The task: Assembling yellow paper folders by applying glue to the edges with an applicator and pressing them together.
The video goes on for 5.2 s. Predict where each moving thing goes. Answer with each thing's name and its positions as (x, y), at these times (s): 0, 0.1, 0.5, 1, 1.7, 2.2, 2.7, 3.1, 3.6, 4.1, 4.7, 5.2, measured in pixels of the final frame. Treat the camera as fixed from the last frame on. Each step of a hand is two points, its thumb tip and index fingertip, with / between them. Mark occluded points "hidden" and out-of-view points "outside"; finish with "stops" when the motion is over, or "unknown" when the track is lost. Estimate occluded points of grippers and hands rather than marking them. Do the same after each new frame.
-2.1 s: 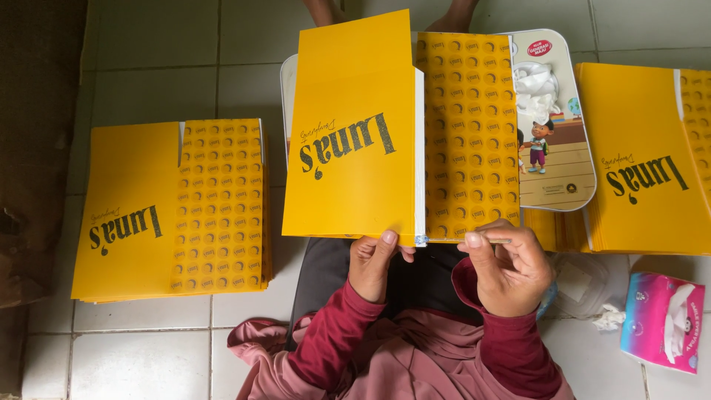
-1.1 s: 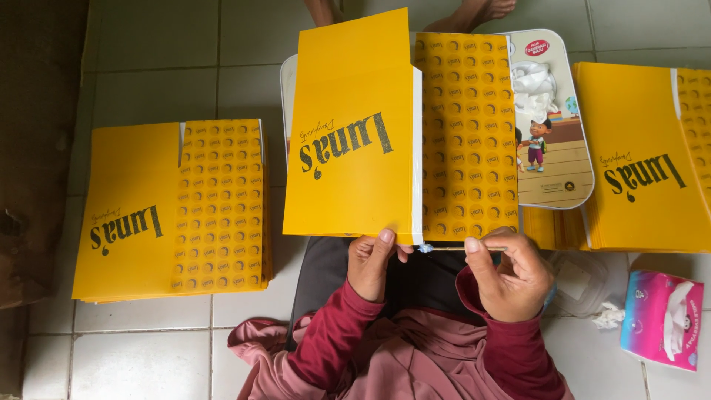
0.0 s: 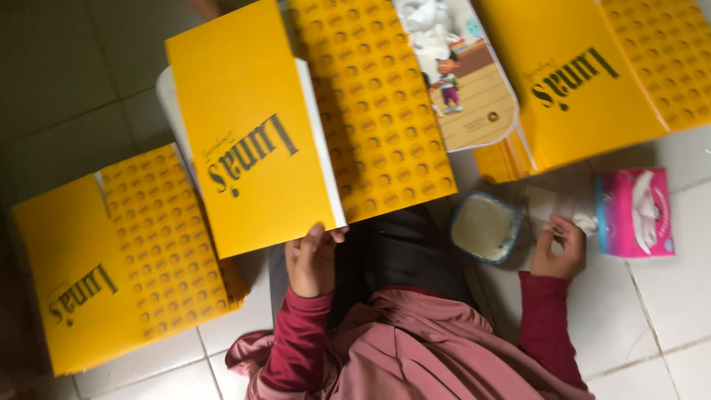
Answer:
yellow Luna's paper folder: (311, 117) (313, 121) (311, 117) (295, 117) (302, 117) (306, 116) (306, 117) (309, 121) (301, 124) stops
thin glue applicator stick: (544, 223) (539, 226) (515, 237) (515, 237) hidden hidden hidden hidden hidden hidden hidden hidden
left hand: (315, 228)/(316, 219) (310, 227)/(318, 220) (313, 230)/(321, 225) (310, 229)/(319, 221) (313, 224)/(321, 211) (323, 227)/(325, 208) (325, 229)/(327, 211) (327, 229)/(328, 211) (329, 227)/(330, 210) (329, 227)/(331, 211) (328, 229)/(331, 214) (306, 238)/(321, 225)
right hand: (547, 227)/(555, 220) (512, 226)/(512, 223) (383, 227)/(369, 216) (400, 198)/(398, 189) (408, 210)/(413, 185) (401, 209)/(412, 179) (398, 210)/(411, 180) (391, 216)/(402, 193) (355, 224)/(347, 218) (347, 219)/(336, 217) (348, 203)/(342, 218) (348, 202)/(348, 214)

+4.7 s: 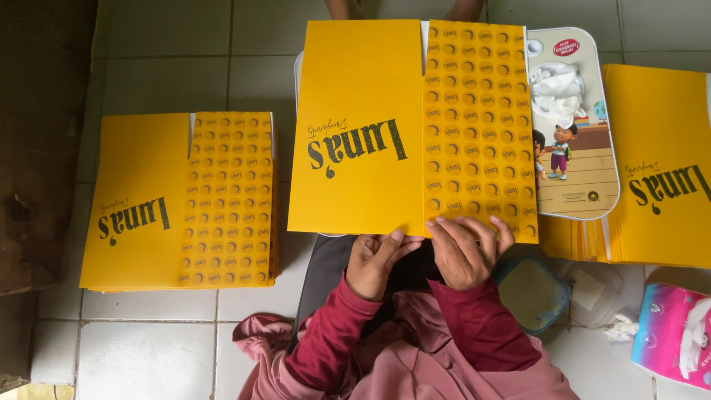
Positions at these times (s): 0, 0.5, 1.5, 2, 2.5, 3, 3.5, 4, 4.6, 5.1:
yellow Luna's paper folder: (413, 129) (421, 126) (423, 131) (423, 128) (422, 126) (420, 126) (420, 121) (419, 114) (417, 113) (417, 108)
left hand: (398, 233)/(402, 220) (414, 237)/(423, 229) (402, 87)/(423, 82) (412, 96)/(426, 84) (426, 101)/(427, 84) (427, 112)/(423, 87) (430, 112)/(428, 77) (435, 133)/(426, 75) (435, 141)/(422, 70) (433, 152)/(430, 73)
right hand: (436, 217)/(425, 228) (439, 216)/(433, 227) (447, 216)/(432, 224) (444, 218)/(432, 226) (438, 220)/(430, 229) (436, 222)/(429, 223) (435, 229)/(428, 220) (435, 231)/(428, 220) (438, 220)/(431, 214) (443, 221)/(432, 213)

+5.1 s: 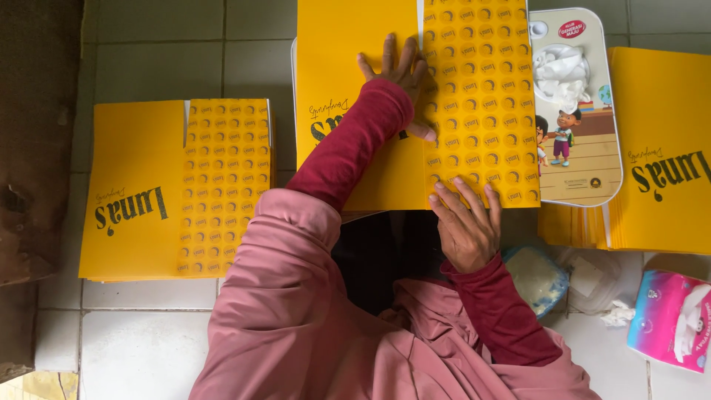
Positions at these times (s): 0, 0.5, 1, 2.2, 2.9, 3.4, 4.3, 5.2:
crumpled white tissue wad: (564, 96) (564, 96) (570, 91) (426, 155) (428, 189) (435, 195) (429, 187) (429, 167)
left hand: (431, 141)/(427, 62) (433, 140)/(433, 76) (434, 140)/(435, 78) (434, 141)/(434, 67) (441, 140)/(432, 63) (448, 142)/(426, 57) (434, 150)/(431, 70) (436, 144)/(433, 70)
right hand: (441, 209)/(431, 200) (441, 216)/(433, 197) (575, 102)/(583, 73) (433, 174)/(422, 161) (432, 214)/(425, 200) (449, 215)/(432, 204) (445, 209)/(424, 193) (443, 193)/(424, 177)

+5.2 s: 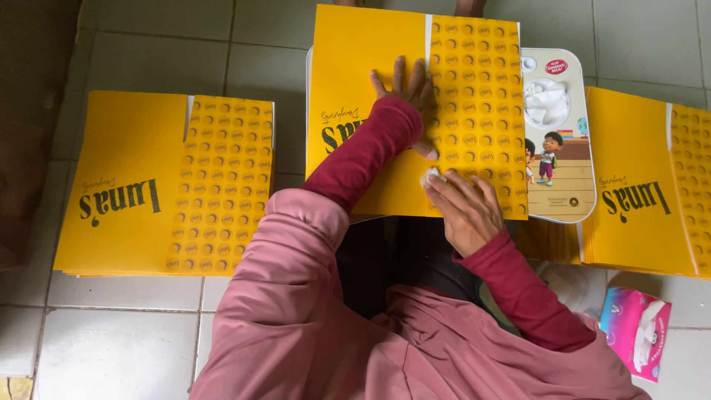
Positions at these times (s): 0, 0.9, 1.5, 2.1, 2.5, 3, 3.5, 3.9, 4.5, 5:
crumpled white tissue wad: (431, 177) (431, 85) (434, 67) (434, 153) (432, 104) (435, 63) (452, 148) (535, 89) (524, 59) (522, 53)
left hand: (434, 157)/(434, 89) (422, 98)/(427, 73) (414, 98)/(418, 67) (412, 95)/(422, 82) (419, 100)/(426, 76) (412, 91)/(415, 71) (416, 101)/(422, 83) (425, 113)/(425, 84) stops
right hand: (442, 202)/(426, 185) (447, 122)/(427, 95) (447, 100)/(426, 84) (446, 180)/(430, 166) (450, 137)/(427, 113) (442, 92)/(429, 76) (450, 174)/(447, 158) (525, 92)/(537, 74) (515, 60)/(515, 57) (513, 55)/(514, 53)

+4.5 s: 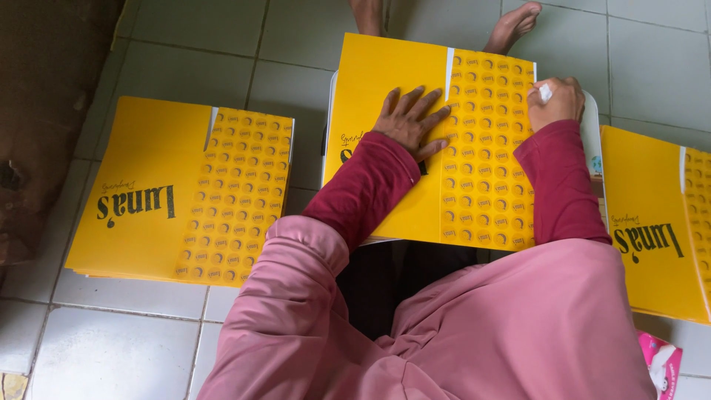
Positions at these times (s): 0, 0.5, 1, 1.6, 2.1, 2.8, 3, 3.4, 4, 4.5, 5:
crumpled white tissue wad: (544, 93) (543, 87) (555, 79) (553, 80) (554, 79) (514, 156) (501, 182) (472, 239) (473, 241) (433, 224) (441, 173)
left hand: (448, 143)/(447, 108) (448, 143)/(447, 107) (449, 143)/(447, 108) (448, 140)/(450, 106) (449, 141)/(450, 108) (450, 143)/(451, 107) (449, 144)/(450, 109) (451, 145)/(451, 112) (452, 171)/(448, 109) (450, 170)/(447, 110) (446, 145)/(447, 113)
right hand: (536, 94)/(536, 91) (534, 89)/(535, 86) (533, 81)/(550, 75) (536, 83)/(550, 76) (537, 83)/(551, 75) (447, 199)/(449, 163) (457, 251)/(448, 217) (476, 243)/(461, 241) (472, 253)/(459, 243) (437, 237)/(429, 232) (442, 195)/(433, 180)

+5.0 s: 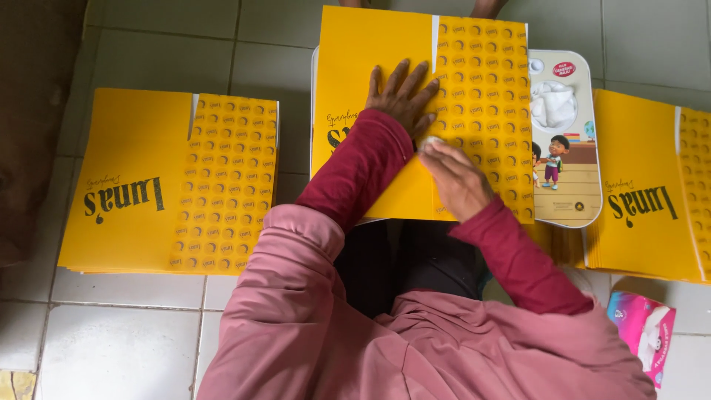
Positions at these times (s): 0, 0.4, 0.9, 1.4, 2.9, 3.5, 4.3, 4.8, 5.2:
crumpled white tissue wad: (430, 144) (433, 201) (440, 111) (441, 131) (469, 202) (471, 200) (472, 201) (474, 201) (554, 90)
left hand: (435, 115)/(435, 80) (430, 108)/(435, 81) (430, 110)/(436, 81) (426, 106)/(434, 77) (444, 130)/(435, 78) (441, 155)/(436, 77) (439, 186)/(434, 117) stops
right hand: (432, 167)/(421, 152) (442, 225)/(426, 207) (449, 128)/(430, 116) (450, 160)/(431, 138) (473, 221)/(460, 215) (472, 222)/(458, 214) (463, 221)/(459, 212) (484, 217)/(469, 208) (547, 79)/(545, 73)

